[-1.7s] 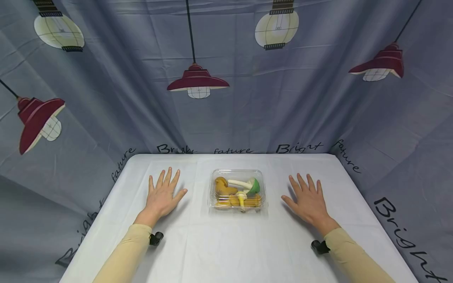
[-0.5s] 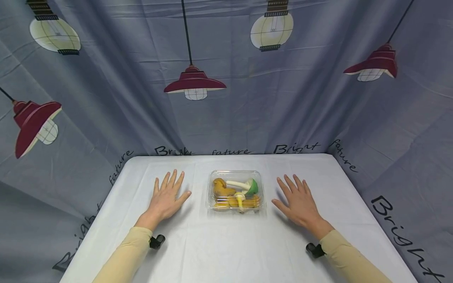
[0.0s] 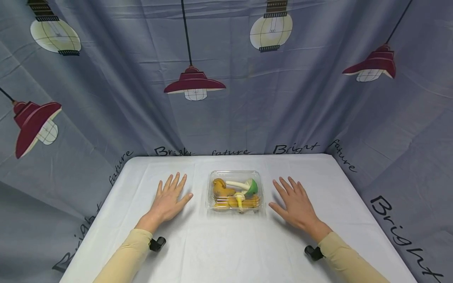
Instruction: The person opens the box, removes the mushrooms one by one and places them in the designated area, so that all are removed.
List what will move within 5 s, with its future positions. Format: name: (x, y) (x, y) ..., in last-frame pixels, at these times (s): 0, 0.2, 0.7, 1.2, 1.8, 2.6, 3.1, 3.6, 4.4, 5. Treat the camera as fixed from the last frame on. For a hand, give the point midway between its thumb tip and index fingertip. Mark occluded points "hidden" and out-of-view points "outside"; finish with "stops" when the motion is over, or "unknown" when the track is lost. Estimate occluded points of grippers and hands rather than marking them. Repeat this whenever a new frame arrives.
left hand: (192, 185) (195, 186) (203, 191) (205, 191) (208, 195) (210, 200) stops
right hand: (277, 193) (275, 195) (273, 198) (269, 204) stops

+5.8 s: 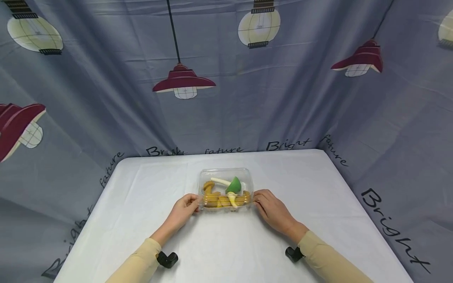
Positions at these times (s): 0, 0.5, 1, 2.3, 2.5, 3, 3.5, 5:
left hand: (205, 200) (203, 196) (202, 197) (203, 196) (204, 203) (215, 208) (215, 206) (201, 187)
right hand: (257, 203) (257, 201) (257, 200) (253, 205) (253, 204) (252, 204) (252, 201) (258, 172)

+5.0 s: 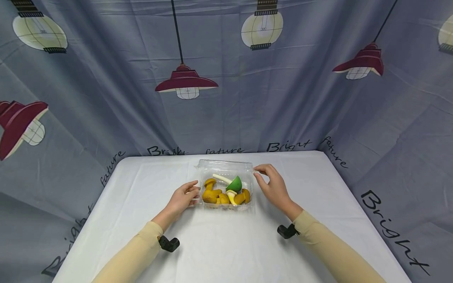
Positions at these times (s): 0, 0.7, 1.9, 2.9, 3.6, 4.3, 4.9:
right hand: (259, 173) (259, 166) (256, 157) (255, 162) (255, 166) stops

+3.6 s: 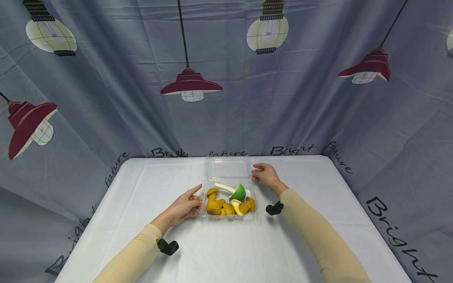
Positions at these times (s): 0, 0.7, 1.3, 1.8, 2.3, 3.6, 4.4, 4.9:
right hand: (258, 170) (258, 171) (259, 170) (253, 170) (243, 173) (219, 204) stops

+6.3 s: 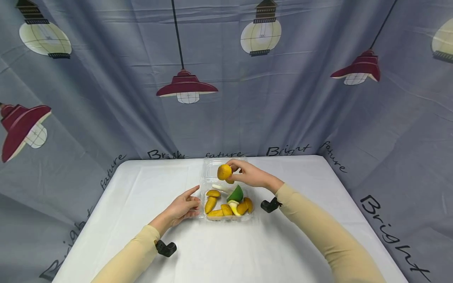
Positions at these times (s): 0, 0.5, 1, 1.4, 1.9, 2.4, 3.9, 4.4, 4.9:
yellow-brown toy mushroom: (226, 173) (245, 165) (260, 164) (270, 167) (272, 174) stops
right hand: (229, 175) (250, 164) (266, 161) (277, 164) (279, 171) (277, 174) (281, 175) (275, 168) (254, 168)

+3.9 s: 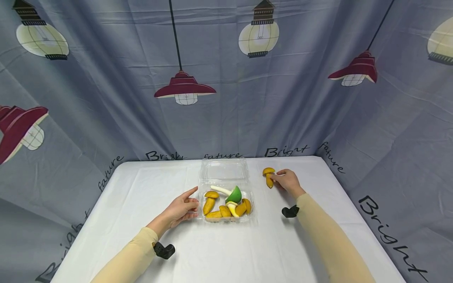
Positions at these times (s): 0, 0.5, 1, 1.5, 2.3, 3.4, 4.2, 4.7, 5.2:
right hand: (279, 176) (274, 169) (252, 169) (238, 174) (219, 183) (214, 196) (215, 197) (213, 197) (212, 188)

